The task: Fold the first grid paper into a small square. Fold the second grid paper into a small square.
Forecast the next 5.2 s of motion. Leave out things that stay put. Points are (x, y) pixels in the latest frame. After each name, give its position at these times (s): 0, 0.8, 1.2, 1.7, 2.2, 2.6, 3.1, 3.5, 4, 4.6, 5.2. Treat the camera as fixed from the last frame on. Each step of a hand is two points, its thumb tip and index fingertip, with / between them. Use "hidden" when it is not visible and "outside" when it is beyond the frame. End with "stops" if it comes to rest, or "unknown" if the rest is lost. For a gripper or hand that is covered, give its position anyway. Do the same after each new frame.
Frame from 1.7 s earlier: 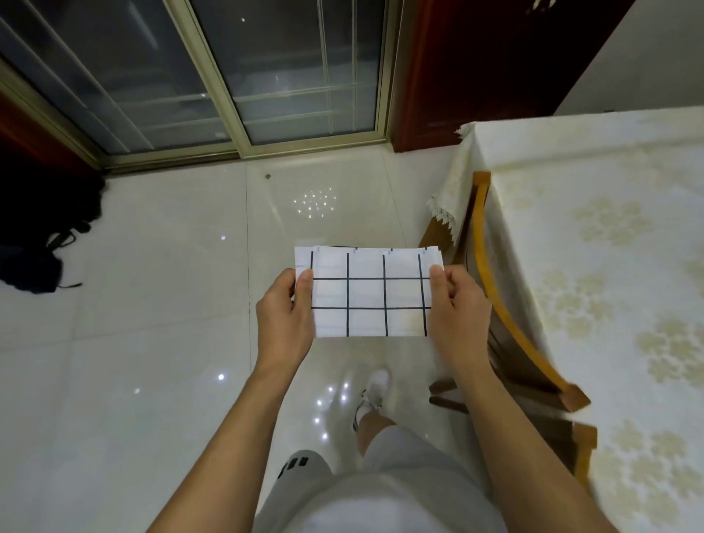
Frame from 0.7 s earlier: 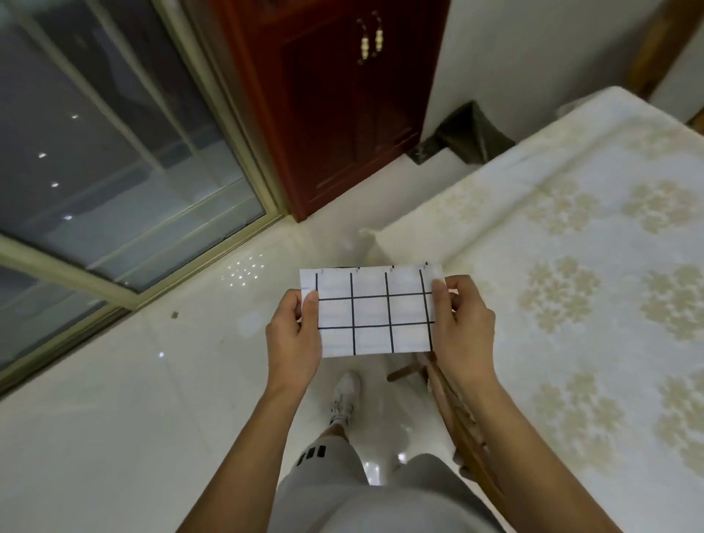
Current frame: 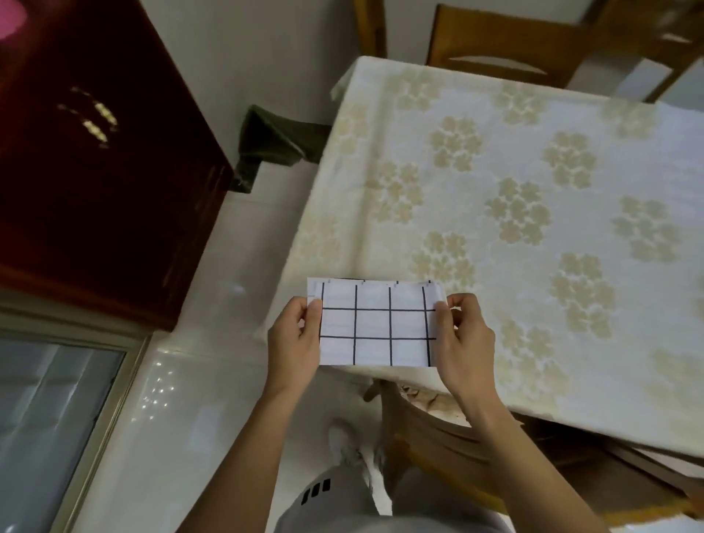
small folded white grid paper: (375, 323) (395, 276) (394, 276) (396, 281) (396, 281) (396, 281) (396, 281) hidden hidden hidden hidden
left hand: (315, 303)/(316, 324) (353, 258)/(350, 269) (355, 256)/(343, 255) (398, 196)/(387, 177) (576, 30)/outside outside outside unknown
right hand: (445, 303)/(441, 312) (442, 274)/(440, 286) (443, 276)/(448, 284) (495, 216)/(504, 209) (668, 78)/outside outside outside unknown

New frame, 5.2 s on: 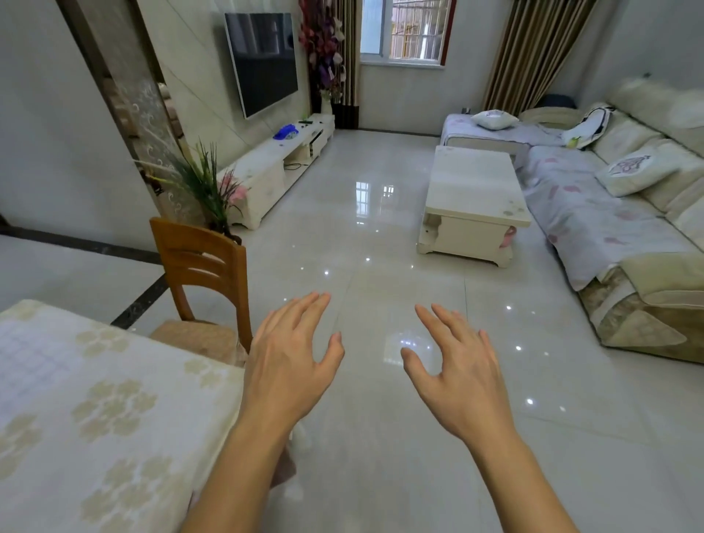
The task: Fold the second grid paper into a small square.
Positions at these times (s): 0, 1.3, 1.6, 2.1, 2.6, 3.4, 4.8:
left hand: (336, 335)/(323, 297) (348, 158)/(338, 150) (308, 138)/(300, 131) (266, 132)/(258, 125) (226, 121)/(214, 117) (134, 137)/(118, 138) outside
right hand: (410, 351)/(418, 308) (373, 162)/(372, 153) (328, 140)/(327, 132) (284, 128)/(282, 123) (242, 115)/(235, 112) (143, 126)/(131, 125) outside

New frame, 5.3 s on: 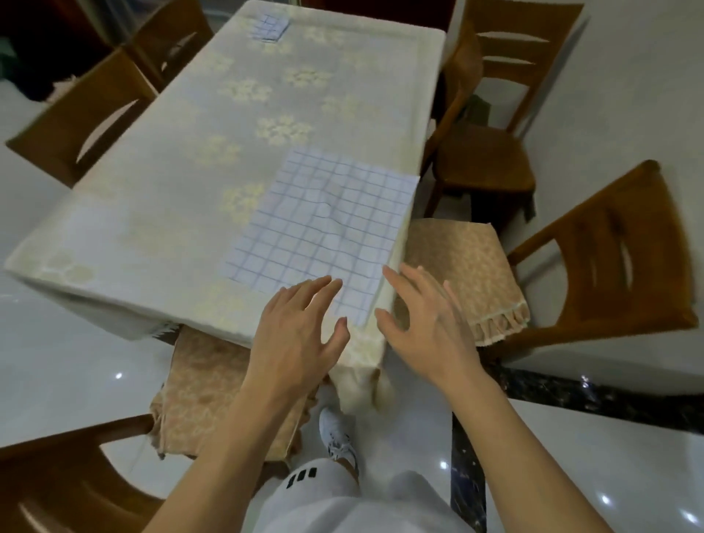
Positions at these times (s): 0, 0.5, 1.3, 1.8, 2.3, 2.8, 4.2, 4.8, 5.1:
large white grid paper sheet: (327, 229) (327, 229) (327, 229) (327, 229) (328, 221) (324, 234) (331, 258) (326, 251) (323, 245)
left hand: (343, 320)/(335, 284) (303, 258)/(299, 239) (268, 296)/(290, 266) (274, 292)/(290, 276) (278, 293)/(292, 269) (277, 297)/(292, 279) (284, 212)/(289, 208) (288, 209)/(288, 200) (287, 238)/(284, 220)
right hand: (380, 307)/(388, 265) (340, 260)/(342, 235) (310, 294)/(312, 272) (304, 305)/(305, 279) (317, 293)/(310, 274) (329, 321)/(322, 281) (376, 234)/(360, 209) (355, 197)/(360, 184) (360, 220)/(370, 207)

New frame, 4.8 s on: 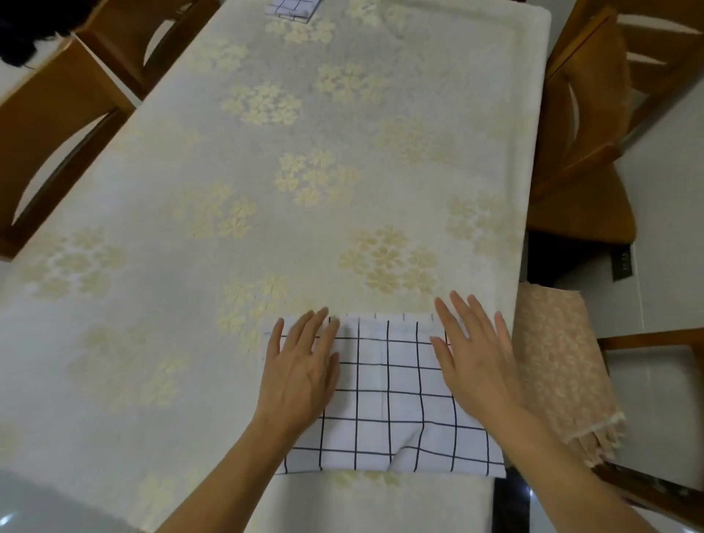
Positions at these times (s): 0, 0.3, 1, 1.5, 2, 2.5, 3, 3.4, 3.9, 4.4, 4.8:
large white grid paper sheet: (380, 393) (377, 392) (376, 388) (371, 383) (374, 385) (372, 382) (373, 384) (372, 383) (371, 379) (382, 399) (384, 393)
left hand: (331, 353)/(329, 323) (328, 411)/(323, 366) (324, 458)/(337, 417) (308, 458)/(316, 410) (348, 401)/(343, 354) (343, 361)/(335, 317) (353, 393)/(341, 343) (349, 408)/(337, 360) (352, 408)/(340, 359) (269, 431)/(241, 408) (260, 423)/(239, 413)
right hand: (440, 338)/(443, 304) (453, 397)/(464, 357) (436, 463)/(427, 429) (451, 450)/(440, 426) (401, 410)/(411, 360) (410, 359)/(429, 317) (401, 389)/(422, 340) (405, 410)/(423, 363) (414, 420)/(434, 370) (316, 357)/(292, 338) (271, 364)/(257, 362)

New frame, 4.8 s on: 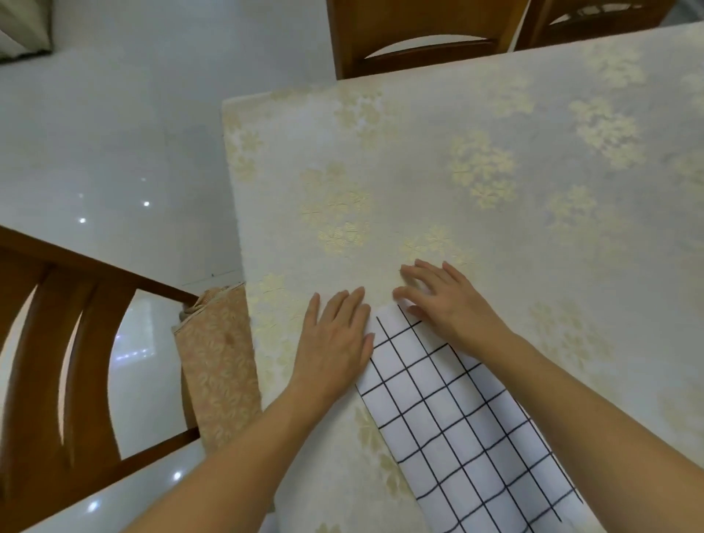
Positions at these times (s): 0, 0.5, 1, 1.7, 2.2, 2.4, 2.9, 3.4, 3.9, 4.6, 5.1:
large white grid paper sheet: (462, 431) (465, 426) (465, 415) (436, 404) (388, 332) (387, 294) (456, 472) outside (420, 512) (419, 428) (414, 422)
left hand: (367, 334)/(360, 312) (379, 325)/(364, 309) (385, 317)/(379, 311) (360, 322)/(356, 308) (328, 227)/(334, 212) (346, 183)/(351, 166) outside/(411, 504) outside outside (374, 373)/(372, 362) (363, 446)/(354, 406)
right hand: (411, 309)/(403, 297) (402, 298)/(408, 293) (407, 309)/(393, 294) (394, 303)/(393, 299) (413, 222)/(406, 214) (455, 179)/(443, 160) outside/(531, 488) outside outside (459, 372)/(460, 370) (468, 435)/(475, 402)

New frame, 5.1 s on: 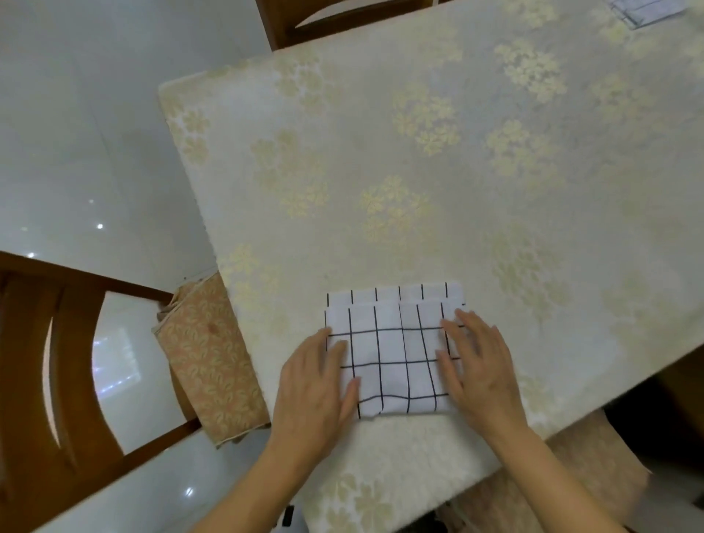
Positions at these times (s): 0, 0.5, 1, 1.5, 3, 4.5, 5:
large white grid paper sheet: (396, 352) (399, 356) (400, 349) (402, 356) (403, 347) (406, 327) (407, 326)
left hand: (353, 379)/(339, 349) (351, 422)/(356, 377) (339, 412)/(356, 376) (358, 324)/(356, 310) (372, 292)/(361, 289) (399, 342)/(385, 297) (390, 347)/(373, 300)
right hand: (444, 352)/(447, 325) (445, 419)/(444, 372) (476, 400)/(453, 375) (435, 326)/(430, 316) (424, 292)/(426, 292) (411, 332)/(427, 290) (412, 357)/(438, 311)

